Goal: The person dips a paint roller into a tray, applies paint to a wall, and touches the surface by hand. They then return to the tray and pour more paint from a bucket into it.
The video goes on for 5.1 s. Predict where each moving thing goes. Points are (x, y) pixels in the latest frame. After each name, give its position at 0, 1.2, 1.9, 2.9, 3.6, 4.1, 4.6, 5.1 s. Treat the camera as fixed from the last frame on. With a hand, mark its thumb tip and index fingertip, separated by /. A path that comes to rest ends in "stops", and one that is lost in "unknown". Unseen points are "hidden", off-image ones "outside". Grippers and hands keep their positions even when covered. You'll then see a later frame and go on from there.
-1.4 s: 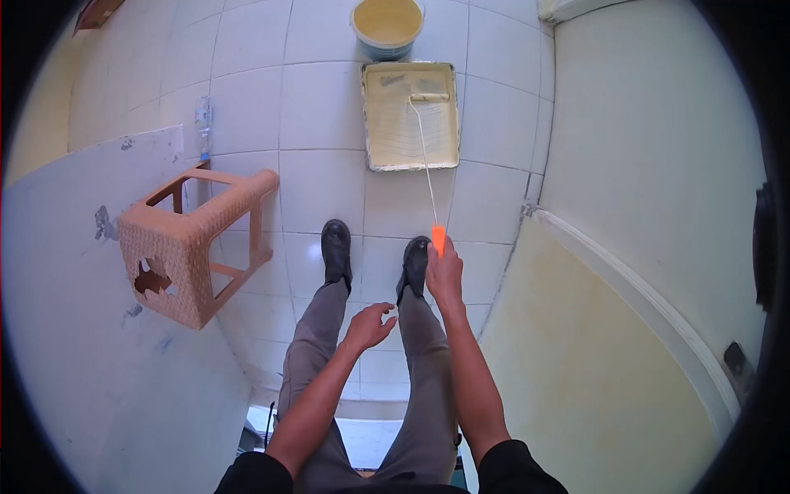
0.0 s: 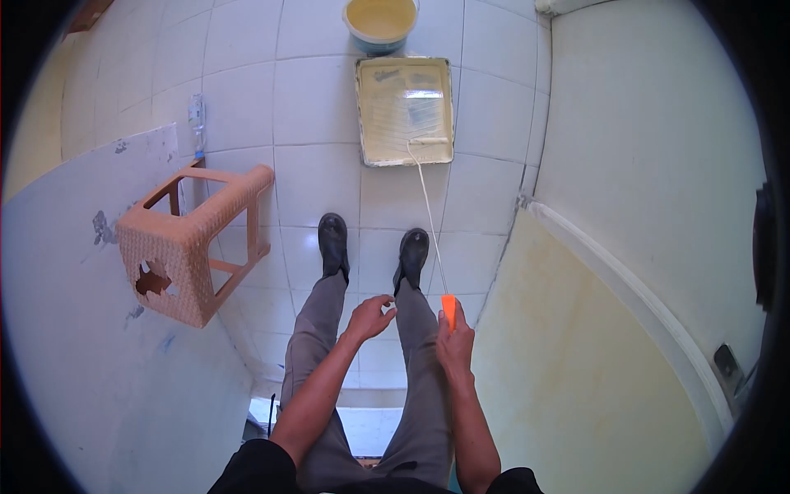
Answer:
long paint roller with orange handle: (431, 222) (418, 140) (407, 173) (385, 197) (394, 208) (398, 210) (402, 180) (406, 164)
left hand: (396, 310)/(392, 299) (397, 301)/(394, 291) (400, 301)/(396, 292) (392, 299)/(391, 293) (399, 285)/(401, 277) (408, 302)/(398, 276) (407, 273)/(400, 251) (414, 261)/(405, 232)
right hand: (445, 313)/(456, 301) (422, 207)/(435, 200) (408, 252)/(422, 244) (391, 282)/(406, 272) (402, 289)/(415, 278) (401, 296)/(414, 284) (403, 269)/(414, 259) (407, 255)/(410, 256)

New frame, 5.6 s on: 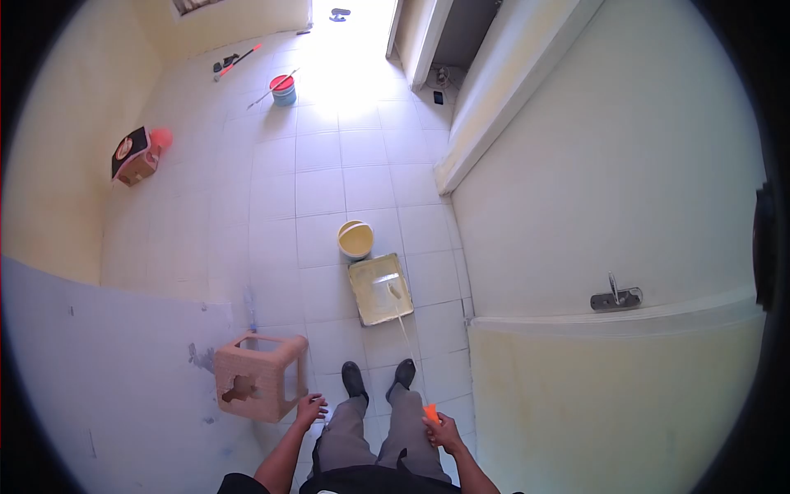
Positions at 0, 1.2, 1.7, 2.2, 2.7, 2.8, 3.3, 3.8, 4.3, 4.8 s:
long paint roller with orange handle: (409, 343) (440, 281) (395, 227) (414, 233) (447, 186) (451, 183) (451, 174) (453, 175) (455, 182) (454, 186)
left hand: (322, 399)/(321, 394) (298, 291)/(299, 286) (265, 210)/(268, 209) (354, 208)/(358, 212) (436, 218)/(437, 210) (442, 217)/(443, 209) (448, 219)/(449, 205) (449, 219)/(453, 207) (447, 225)/(451, 213) (442, 234)/(449, 221)
right hand: (423, 421)/(424, 421) (441, 344)/(446, 354) (374, 288)/(383, 299) (398, 282)/(402, 298) (444, 221)/(449, 228) (448, 217)/(452, 223) (453, 215)/(455, 221) (454, 215)/(456, 221) (452, 223)/(454, 230) (448, 228)/(450, 236)

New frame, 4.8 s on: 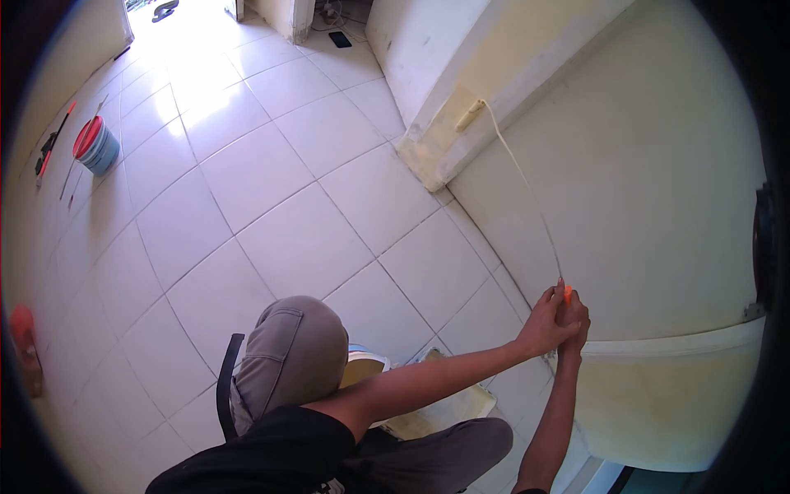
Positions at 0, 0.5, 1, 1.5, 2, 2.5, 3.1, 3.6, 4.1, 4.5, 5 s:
long paint roller with orange handle: (527, 188) (516, 176) (523, 193) (497, 195) (499, 199) (494, 196) (498, 211) (476, 197) (482, 216) (468, 200) (480, 216)
left hand: (576, 325)/(558, 277) (567, 300)/(546, 258) (566, 317)/(551, 276) (546, 314)/(526, 272) (544, 313)/(528, 273) (538, 307)/(522, 269) (539, 330)/(523, 288) (520, 302)/(503, 266) (516, 323)/(506, 290) (507, 302)/(493, 272) (515, 320)/(505, 291)
right hand: (561, 292)/(564, 303) (548, 272)/(554, 284) (549, 289)/(554, 298) (527, 286)/(534, 295) (528, 287)/(534, 297) (521, 282)/(529, 293) (522, 301)/(528, 310) (502, 279)/(511, 285) (502, 301)/(512, 307) (491, 284)/(501, 290) (498, 301)/(507, 307)

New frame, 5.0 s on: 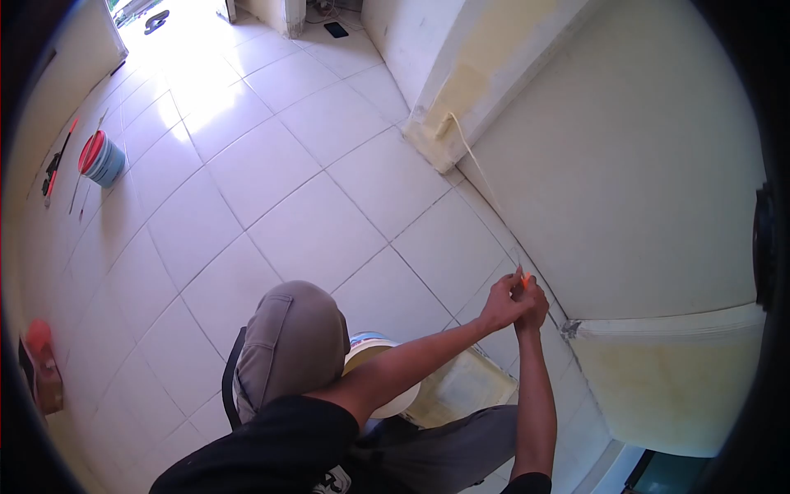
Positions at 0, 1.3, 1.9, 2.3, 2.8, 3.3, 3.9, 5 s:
long paint roller with orange handle: (491, 194) (479, 211) (464, 197) (485, 218) (495, 214) (488, 135) (414, 59) (385, 59)
left hand: (533, 300)/(521, 271) (525, 311)/(512, 300) (515, 281)/(497, 274) (536, 310)/(520, 299) (554, 317)/(528, 289) (604, 185)/(565, 170) (414, 4)/(452, 27) (366, 6)/(409, 22)
right hand: (515, 281)/(525, 286) (497, 290)/(499, 295) (484, 267)/(493, 271) (510, 290)/(516, 294) (527, 297)/(536, 303) (570, 183)/(587, 182) (465, 41)/(456, 22) (418, 34)/(421, 28)

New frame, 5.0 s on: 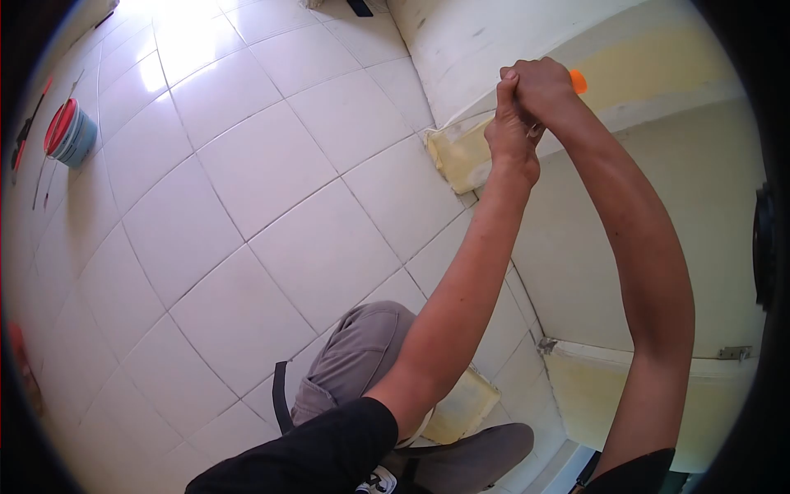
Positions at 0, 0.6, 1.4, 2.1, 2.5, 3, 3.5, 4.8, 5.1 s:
long paint roller with orange handle: (484, 112) (511, 107) (543, 152) (580, 269) (635, 303) (650, 307) (699, 296) hidden hidden
left hand: (514, 71)/(521, 85) (554, 69)/(567, 88) (632, 169)/(612, 169) (585, 415)/(580, 367) (568, 444)/(589, 401) (553, 439)/(592, 409) (595, 478)/(642, 429) unknown
right hand: (519, 95)/(519, 86) (564, 98)/(564, 79) (605, 176)/(620, 170) (577, 377)/(575, 375) (585, 407)/(577, 399) (581, 405)/(573, 400) (616, 417)/(606, 408) unknown

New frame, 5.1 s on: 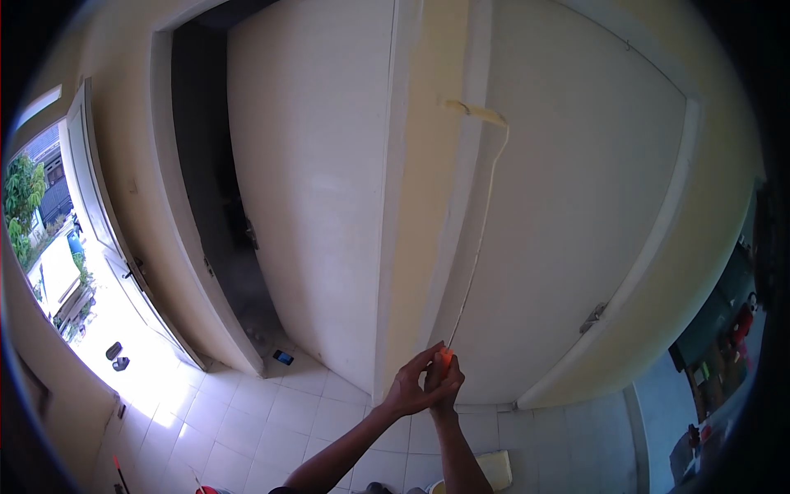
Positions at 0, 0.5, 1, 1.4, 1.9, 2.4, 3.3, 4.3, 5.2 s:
long paint roller with orange handle: (481, 235) (474, 237) (473, 236) (471, 232) (473, 228) (476, 202) (464, 226) (475, 187) (479, 234)
left hand: (455, 384)/(440, 344) (447, 376)/(437, 340) (444, 366)/(441, 341) (439, 360)/(436, 339) (440, 356)/(438, 335) (443, 343)/(439, 319) (438, 357)/(435, 339) (454, 316)/(449, 297) (444, 371)/(442, 351)
right hand: (437, 355)/(436, 360) (433, 350)/(432, 358) (435, 350)/(435, 355) (431, 348)/(431, 354) (431, 344)/(432, 353) (434, 330)/(434, 336) (430, 346)/(430, 350) (446, 304)/(442, 316) (436, 359)/(437, 361)

